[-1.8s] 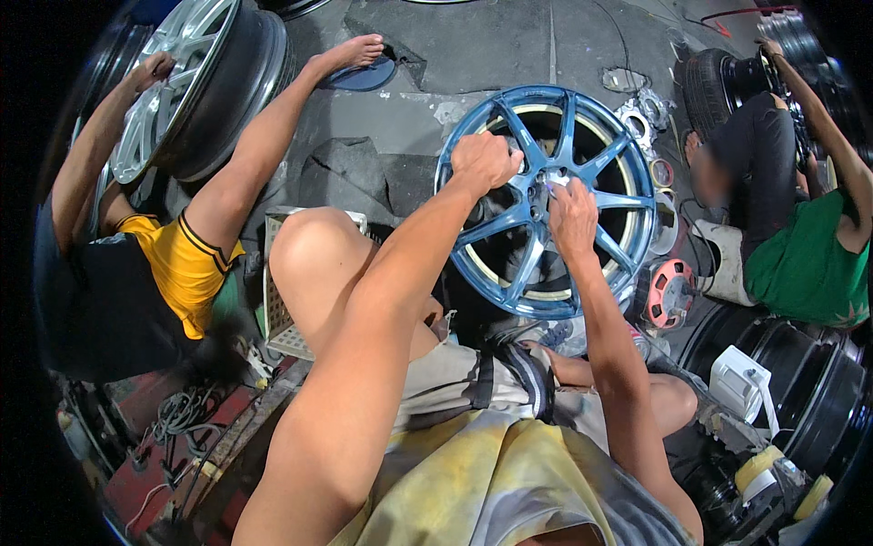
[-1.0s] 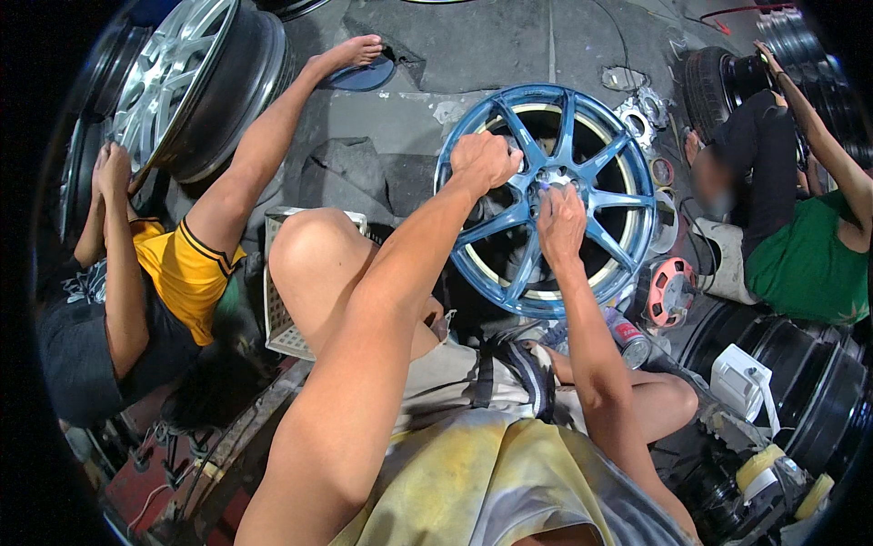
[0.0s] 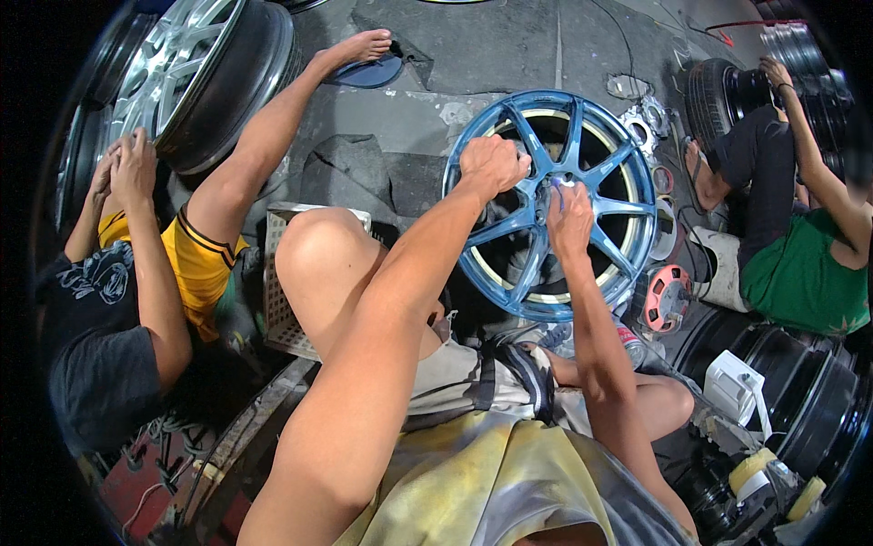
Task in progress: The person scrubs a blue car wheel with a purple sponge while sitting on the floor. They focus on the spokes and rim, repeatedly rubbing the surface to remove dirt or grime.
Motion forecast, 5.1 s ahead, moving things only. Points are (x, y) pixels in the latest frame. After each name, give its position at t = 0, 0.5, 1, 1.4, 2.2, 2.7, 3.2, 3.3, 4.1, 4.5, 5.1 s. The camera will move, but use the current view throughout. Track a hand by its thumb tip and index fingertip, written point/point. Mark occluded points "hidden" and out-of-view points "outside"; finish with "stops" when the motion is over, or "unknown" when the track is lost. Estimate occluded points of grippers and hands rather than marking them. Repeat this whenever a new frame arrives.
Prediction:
purple sanding sponge: (558, 191) (548, 198) (545, 210) (555, 204) (545, 223) (545, 200) (543, 198) (536, 203) (618, 297) (609, 277) (601, 282)
left hand: (525, 161)/(504, 163) (525, 160)/(500, 163) (524, 160)/(500, 165) (525, 160)/(500, 163) (523, 160)/(498, 162) (518, 159)/(494, 162) (522, 161)/(497, 163) (519, 161)/(494, 162) (515, 160)/(491, 161) (526, 223)/(519, 206) (496, 343)/(515, 295)
right hand: (555, 195)/(558, 194) (550, 208)/(546, 194) (548, 212)/(547, 201) (551, 203)/(552, 197) (551, 226)/(546, 217) (543, 203)/(546, 204) (544, 201)/(545, 198) (539, 206)/(539, 204) (612, 299)/(615, 293) (606, 283)/(612, 276) (596, 286)/(601, 280)

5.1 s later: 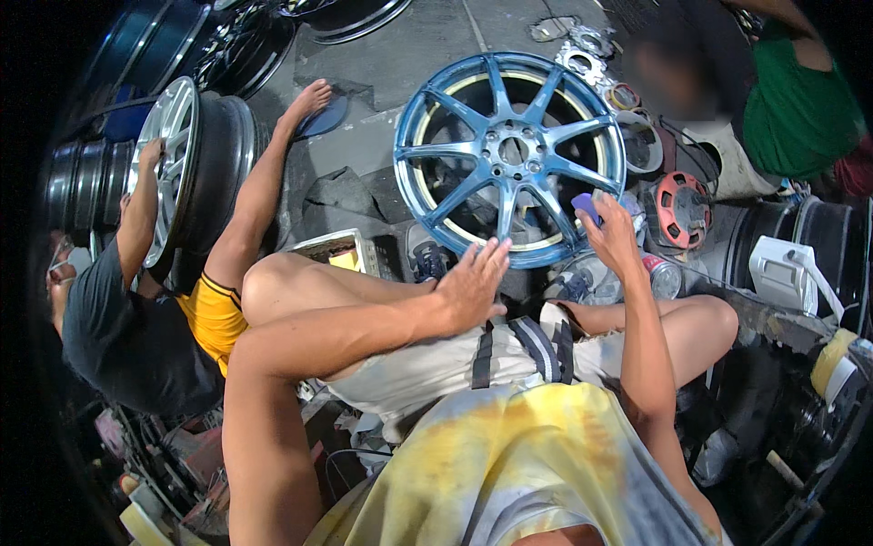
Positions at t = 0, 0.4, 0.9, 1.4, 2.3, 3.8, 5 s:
blue car wheel: (511, 154) (511, 154) (511, 154) (511, 154) (513, 154) (504, 134) (504, 134)
purple sanding sponge: (587, 207) (583, 208) (566, 198) (567, 201) (583, 230) (519, 234) (523, 217)
left hand: (504, 305)/(506, 251) (495, 292)/(477, 243) (419, 255)/(409, 211) (406, 204)/(396, 158) (450, 149)/(438, 159) (415, 60)/(424, 65) (413, 58)/(425, 63)
right hand: (583, 213)/(588, 206) (580, 213)/(585, 208) (565, 204)/(572, 200) (564, 206)/(577, 206) (582, 227)/(575, 229) (526, 248)/(522, 229) (527, 227)/(526, 211)

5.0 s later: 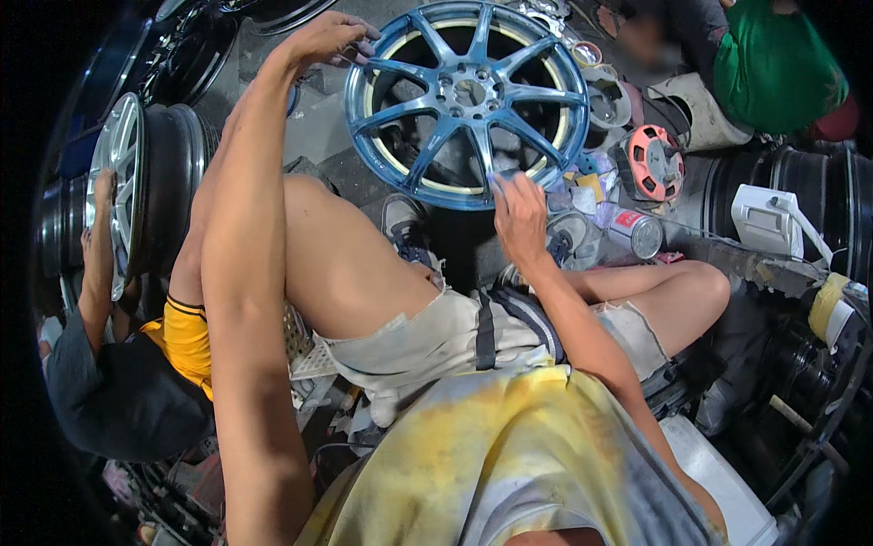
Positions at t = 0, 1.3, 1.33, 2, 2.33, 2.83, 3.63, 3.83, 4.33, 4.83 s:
purple sanding sponge: (495, 183) (491, 196) (491, 201) (500, 190) (498, 182) (496, 201) (492, 173) (493, 196) (500, 190) (494, 174)
left hand: (364, 29)/(377, 34) (354, 39)/(369, 44) (354, 41)/(369, 46) (349, 41)/(363, 47) (364, 33)/(376, 38) (349, 43)/(365, 47) (362, 38)/(373, 43) (359, 41)/(368, 47) stops
right hand: (500, 193)/(498, 176) (495, 195)/(493, 182) (495, 204)/(493, 191) (501, 196)/(503, 194) (501, 194)/(500, 182) (503, 217)/(495, 195) (500, 185)/(494, 162) (503, 207)/(496, 193) (500, 196)/(506, 203) (497, 186)/(499, 184)

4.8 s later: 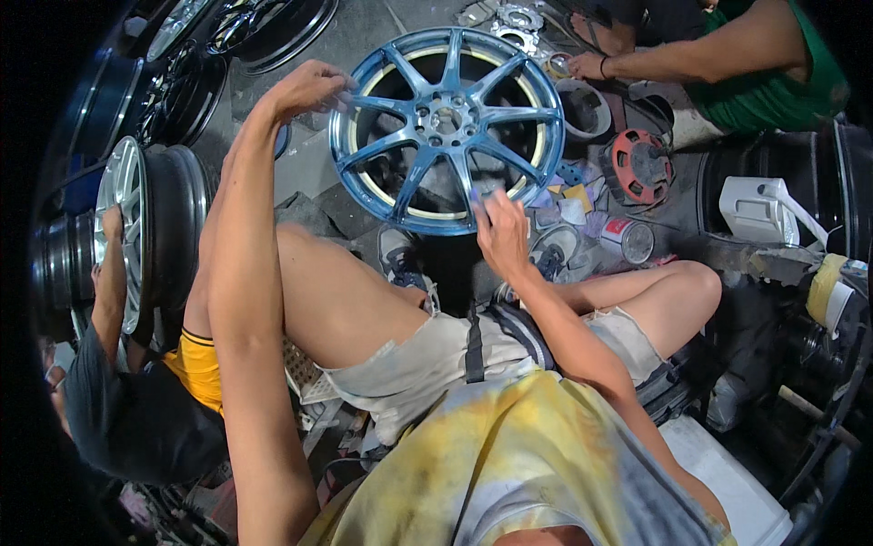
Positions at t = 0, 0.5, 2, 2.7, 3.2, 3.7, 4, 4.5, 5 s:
purple sanding sponge: (476, 199) (482, 219) (483, 215) (488, 282) (488, 280) (507, 256) (485, 196) (477, 185) (530, 175)
left hand: (340, 85)/(352, 91) (344, 86)/(356, 90) (401, 139)/(405, 138) (446, 230)/(471, 205) (460, 252)/(473, 214) (476, 231)/(477, 189) (428, 164)/(419, 139) stops
right hand: (480, 210)/(482, 209) (479, 224)/(481, 220) (473, 228)/(476, 229) (481, 292)/(486, 288) (482, 289)/(487, 286) (497, 262)/(500, 261) (474, 205)/(477, 202) (467, 200)/(468, 193) (465, 173)/(469, 177)

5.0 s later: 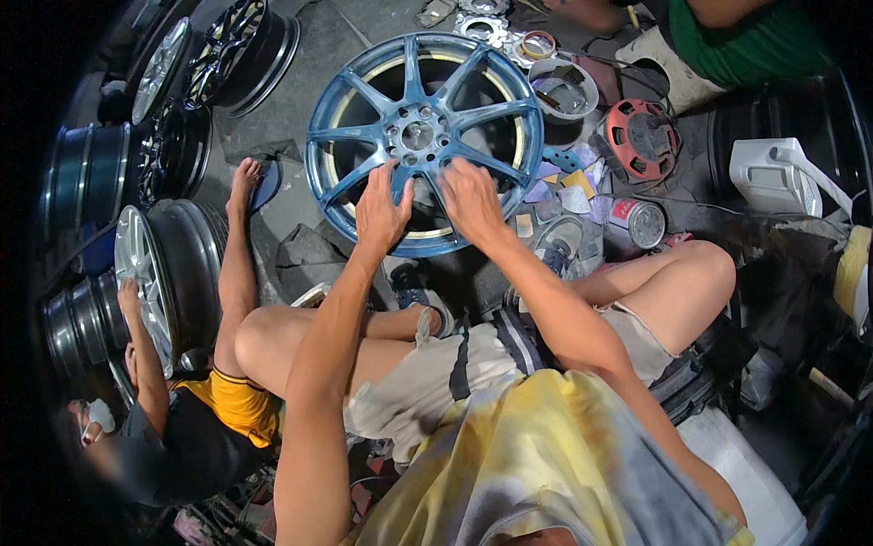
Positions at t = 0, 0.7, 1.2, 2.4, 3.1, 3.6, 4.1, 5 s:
purple sanding sponge: (502, 180) (574, 153) (572, 195) (523, 224) stops
blue sandpaper piece: (561, 158) (561, 158) (561, 158) (567, 159) (497, 229) (471, 320) (460, 332) (408, 264)
left hand: (412, 182)/(396, 160) (439, 247)/(458, 222) (434, 223)/(445, 191) (474, 262)/(462, 254) (529, 233)/(514, 210) (516, 303)/(506, 304) (504, 312)/(494, 300) (271, 171)/(261, 183)
right hand: (444, 185)/(449, 188) (562, 154)/(571, 155) (564, 199)/(573, 196) (561, 172)/(572, 163) (546, 197)/(545, 191) (539, 292)/(535, 288) (536, 301)/(538, 296) (476, 264)/(443, 249)

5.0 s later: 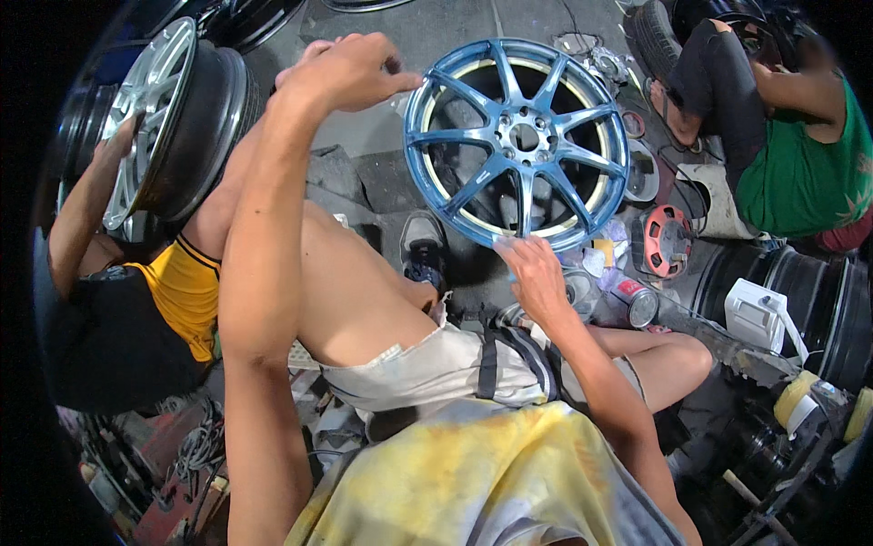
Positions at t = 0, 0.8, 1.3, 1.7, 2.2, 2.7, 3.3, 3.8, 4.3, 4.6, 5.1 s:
blue sandpaper piece: (507, 246) (464, 218) (504, 251) (512, 257) (474, 230) (477, 240) (550, 249) (580, 237) (555, 246) (551, 247) (555, 254)
left hand: (419, 72)/(387, 74) (428, 53)/(411, 50) (409, 65)/(386, 64) (413, 65)/(390, 70) (434, 61)/(408, 52) (470, 73)/(447, 68) (447, 73)/(424, 66) (452, 81)/(422, 75) (460, 82)/(425, 80) (455, 85)/(425, 80) (465, 88)/(433, 86)
right hand: (516, 274)/(500, 246) (485, 226)/(468, 209) (507, 258)/(493, 239) (523, 262)/(504, 243) (485, 234)/(472, 219) (494, 245)/(479, 228) (561, 260)/(550, 242) (583, 243)/(569, 236) (565, 247)/(550, 237) (564, 256)/(546, 244) (570, 256)/(559, 244)

